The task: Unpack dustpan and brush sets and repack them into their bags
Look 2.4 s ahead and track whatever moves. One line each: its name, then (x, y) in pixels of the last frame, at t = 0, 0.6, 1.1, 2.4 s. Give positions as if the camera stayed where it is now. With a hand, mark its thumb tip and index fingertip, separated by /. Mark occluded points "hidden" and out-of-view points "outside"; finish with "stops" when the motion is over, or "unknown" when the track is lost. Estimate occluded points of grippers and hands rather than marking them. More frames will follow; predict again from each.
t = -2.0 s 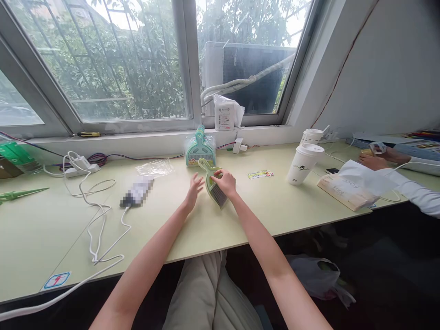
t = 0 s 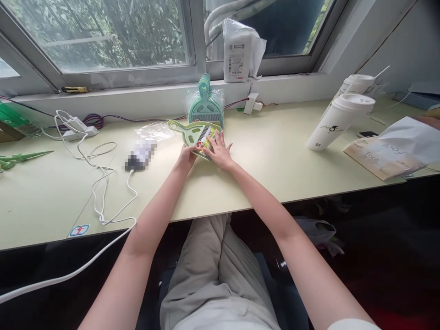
right hand: (204, 147)/(208, 135) (212, 145)/(215, 140) (213, 146)/(214, 141) (213, 148)/(214, 144)

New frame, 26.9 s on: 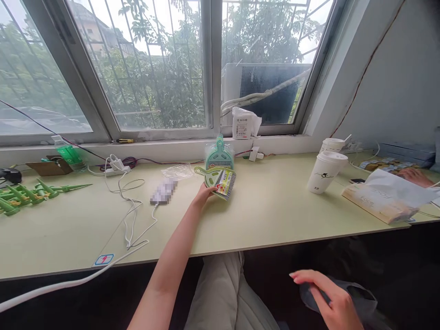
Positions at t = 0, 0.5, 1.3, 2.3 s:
left hand: (219, 189)/(216, 180) (214, 185)/(211, 178) (219, 187)/(217, 178) (195, 188)/(194, 182)
right hand: (297, 267)/(287, 267) (222, 179)/(223, 175) (227, 184)/(226, 181) (230, 182)/(230, 179)

